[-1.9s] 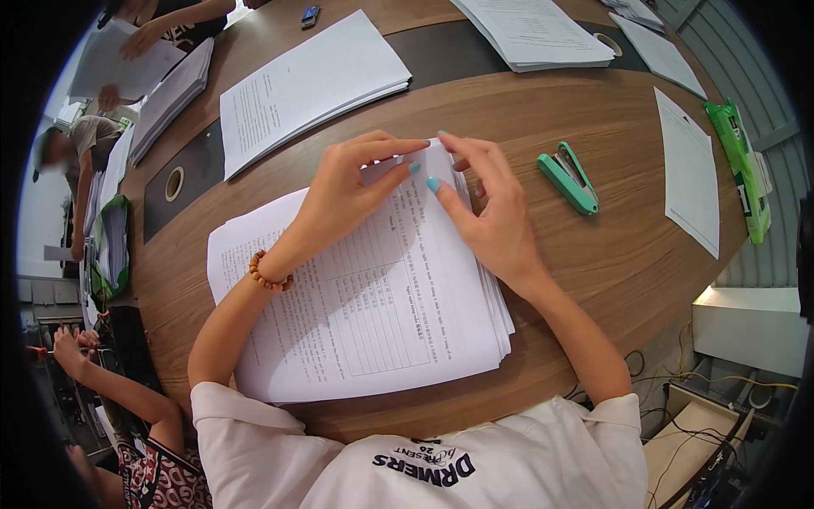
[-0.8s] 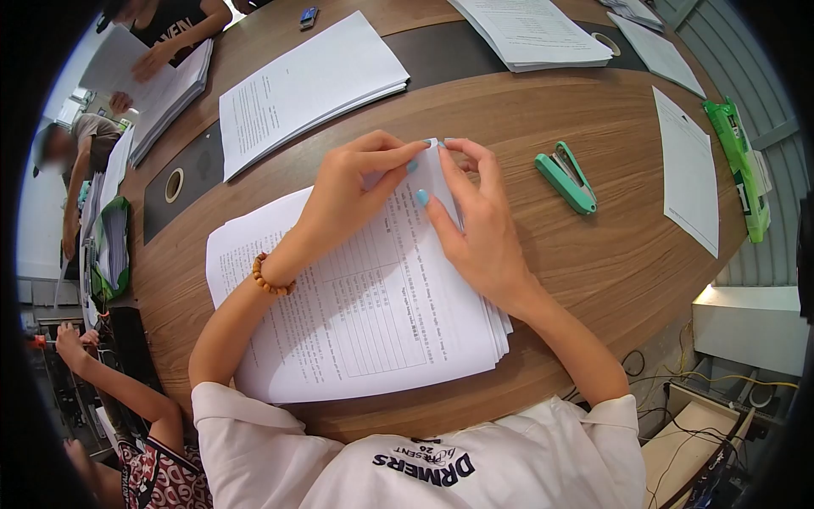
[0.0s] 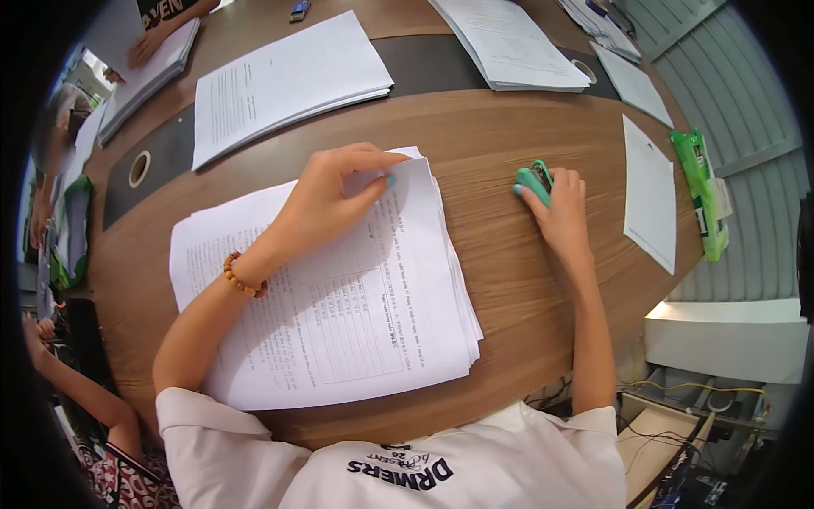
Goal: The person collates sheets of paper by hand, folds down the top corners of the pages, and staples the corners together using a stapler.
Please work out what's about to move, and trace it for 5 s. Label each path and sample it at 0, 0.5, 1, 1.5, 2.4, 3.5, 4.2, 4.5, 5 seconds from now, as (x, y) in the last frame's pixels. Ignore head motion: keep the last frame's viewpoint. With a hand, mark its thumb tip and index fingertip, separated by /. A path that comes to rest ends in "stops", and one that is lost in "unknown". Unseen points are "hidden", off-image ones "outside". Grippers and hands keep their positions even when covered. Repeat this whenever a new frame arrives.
green stapler: (535, 185) (449, 175) (435, 174) (439, 177) (537, 179) hidden (540, 187) stops
set of printed sheets: (331, 290) (329, 295) (332, 295) (331, 295) (313, 231) (275, 77) (287, 85) stops
left hand: (375, 186)/(403, 162) (377, 190)/(408, 159) (380, 190)/(406, 161) (408, 198)/(412, 176) (237, 167)/(249, 158) (190, 142)/(196, 132) (178, 133)/(182, 121) (365, 213)/(359, 162) (375, 230)/(371, 166)
right hand: (522, 190)/(549, 167) (448, 204)/(449, 164) (433, 201)/(440, 176) (433, 203)/(444, 179) (521, 184)/(536, 159) (287, 96)/(261, 101) (470, 116)/(460, 100) (467, 225)/(462, 196) (442, 228)/(439, 193)

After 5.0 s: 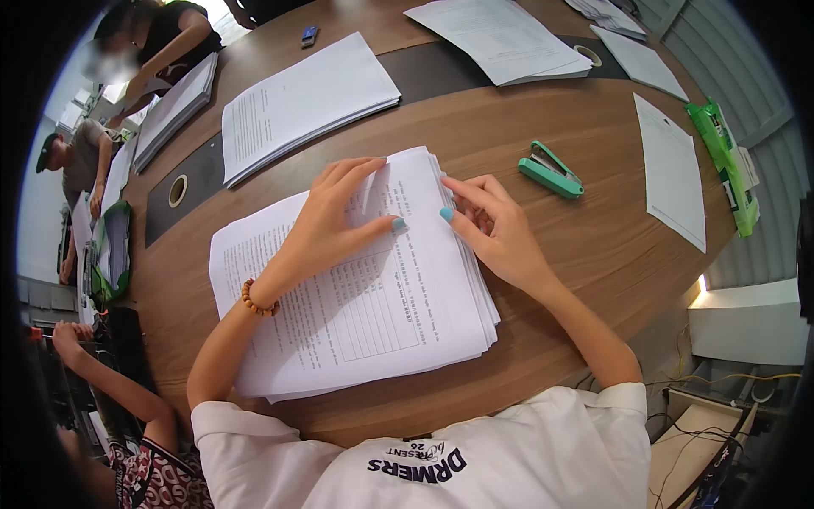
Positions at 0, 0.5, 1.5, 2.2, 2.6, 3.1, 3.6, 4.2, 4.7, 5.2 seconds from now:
set of printed sheets: (356, 280) (354, 280) (354, 281) (357, 296) (358, 301) stops
left hand: (390, 223)/(382, 167) (393, 224)/(385, 167) (390, 226)/(385, 165) (389, 226)/(379, 194) (386, 225)/(373, 209) (392, 222)/(377, 186) (383, 226)/(366, 198) (382, 221)/(364, 198) (383, 226)/(379, 203) (385, 223)/(379, 204)
right hand: (450, 216)/(446, 185) (442, 222)/(441, 186) (436, 217)/(438, 171) (429, 221)/(431, 172) (429, 224)/(431, 181) (430, 217)/(420, 194) (420, 223)/(431, 165) (428, 218)/(407, 182) (418, 221)/(433, 162) (426, 220)/(417, 168)

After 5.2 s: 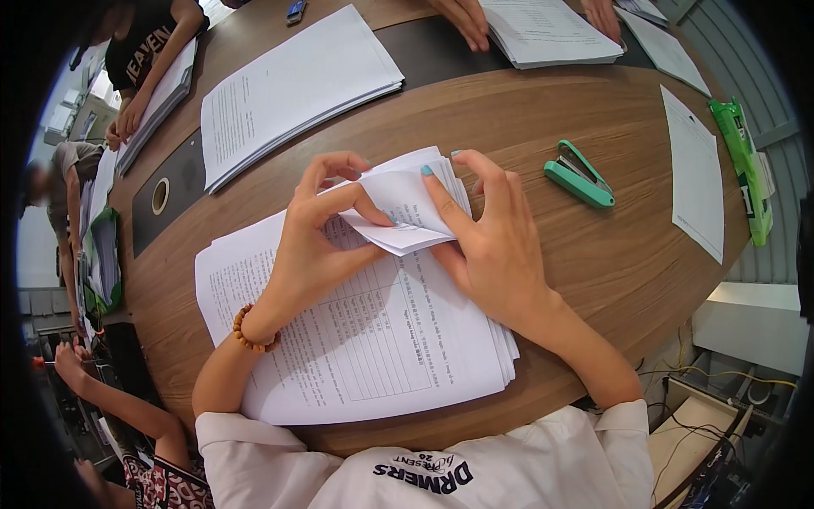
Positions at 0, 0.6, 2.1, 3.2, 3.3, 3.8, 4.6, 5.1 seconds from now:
left hand: (390, 248)/(382, 228) (386, 254)/(388, 228) (391, 252)/(390, 230) (385, 249)/(388, 238) (385, 248)/(388, 237) (384, 245)/(385, 223) (396, 244)/(396, 173) (393, 265)/(364, 257)
right hand: (439, 240)/(429, 180) (434, 240)/(447, 178) (434, 239)/(439, 187) (436, 235)/(435, 192) (437, 232)/(436, 194) (432, 238)/(451, 173) (436, 236)/(450, 173) (446, 277)/(444, 208)

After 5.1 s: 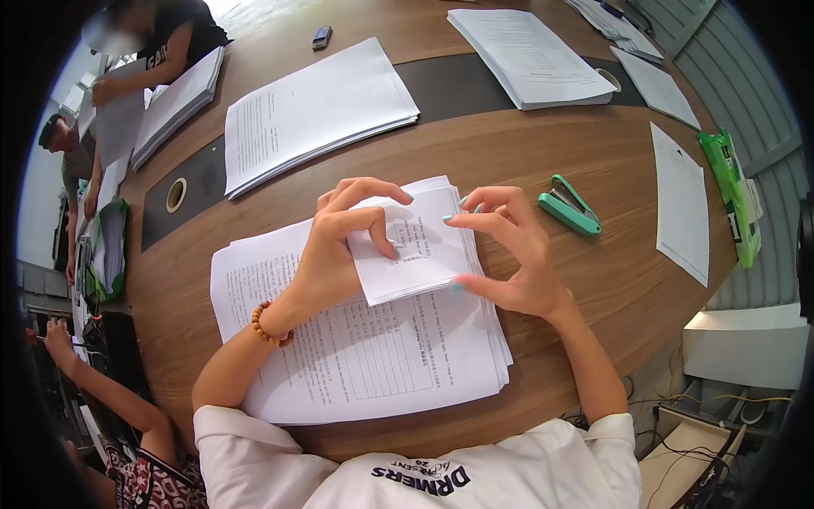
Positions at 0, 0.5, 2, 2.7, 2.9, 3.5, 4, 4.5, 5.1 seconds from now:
green stapler: (570, 209) (570, 209) (570, 209) (509, 191) (489, 198) (478, 195) (475, 193) (491, 181) (545, 198)
set of printed sheets: (365, 321) (364, 314) (369, 309) (366, 313) (365, 311) (364, 313) (362, 315) (364, 307) (414, 122)
left hand: (406, 274)/(382, 264) (406, 250)/(407, 206) (402, 215)/(422, 176) (404, 226)/(426, 189) (408, 225)/(424, 192) (410, 225)/(425, 193) (435, 222)/(435, 188) (377, 218)/(382, 204) (230, 16)/(261, 10)
right hand: (452, 286)/(455, 226) (455, 255)/(449, 209) (446, 229)/(453, 180) (503, 216)/(495, 174) (486, 223)/(477, 186) (470, 220)/(472, 197) (466, 222)/(475, 196) (481, 214)/(483, 181) (592, 184)/(498, 120)

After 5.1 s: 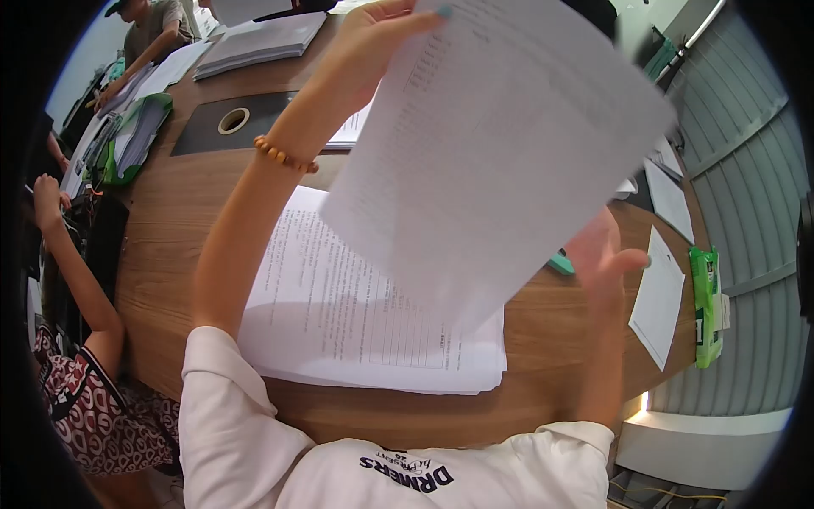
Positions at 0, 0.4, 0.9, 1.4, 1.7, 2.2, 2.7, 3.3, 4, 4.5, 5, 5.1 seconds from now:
set of printed sheets: (490, 159) (493, 33) (386, 107) (386, 105) (392, 113) stops
set of printed sheets: (356, 312) (356, 312) (356, 312) (356, 312) (356, 312) (356, 312) (356, 312) (356, 312) (393, 289) (406, 297) stops
thick stack of printed paper: (356, 318) (356, 318) (356, 318) (356, 318) (356, 318) (356, 318) (356, 318) (356, 318) (385, 294) (396, 301) stops
left hand: (451, 16)/(454, 22) (300, 30)/(335, 37) (304, 128)/(303, 113) (305, 136)/(299, 123) (297, 125)/(290, 118) (392, 215)/(407, 192) (393, 256)/(411, 202) (186, 182)/(229, 164) (230, 227)/(260, 209) (412, 212)/(425, 187) (483, 228)/(492, 204) (479, 237)/(489, 205)
right hand: (617, 237)/(572, 182) (520, 54)/(513, 30) (410, 130)/(377, 122) (397, 154)/(374, 130) (513, 160)/(508, 140) (476, 392)/(488, 349) (535, 334)/(523, 300) (581, 265)/(560, 232) (523, 241)/(501, 215) (554, 257)/(535, 235) (615, 426)/(548, 406) (550, 286)/(555, 252)

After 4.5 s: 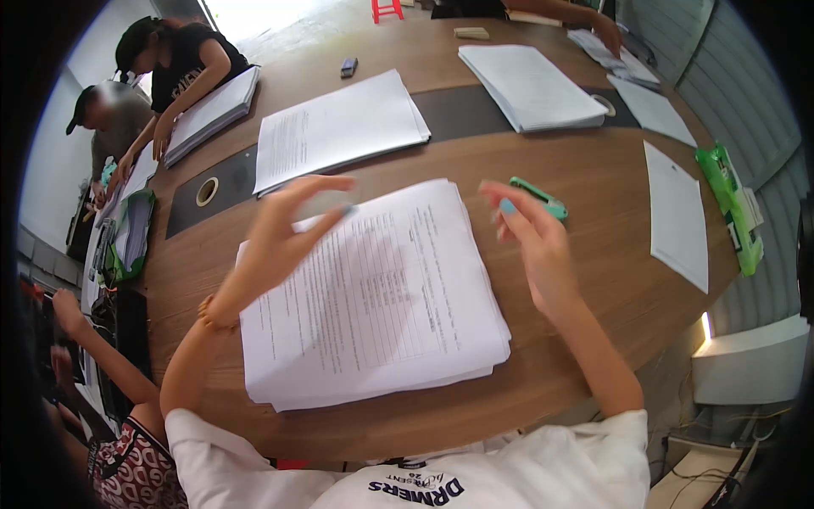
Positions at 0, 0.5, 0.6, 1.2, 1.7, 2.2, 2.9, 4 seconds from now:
set of printed sheets: (371, 299) (371, 299) (370, 296) (379, 286) (381, 284) (378, 292) stops
left hand: (340, 215)/(349, 188) (432, 205)/(433, 178) (432, 215)/(432, 180) (422, 243)/(422, 182) (406, 219)/(404, 203) (401, 221)/(400, 217) (398, 219)/(405, 213) (401, 228)/(410, 225)
right hand: (506, 206)/(483, 191) (565, 408)/(476, 385) (496, 239)/(492, 199) (448, 243)/(454, 195) (446, 245)/(460, 178) (449, 248)/(452, 199) (455, 243)/(443, 203) (453, 242)/(453, 197)

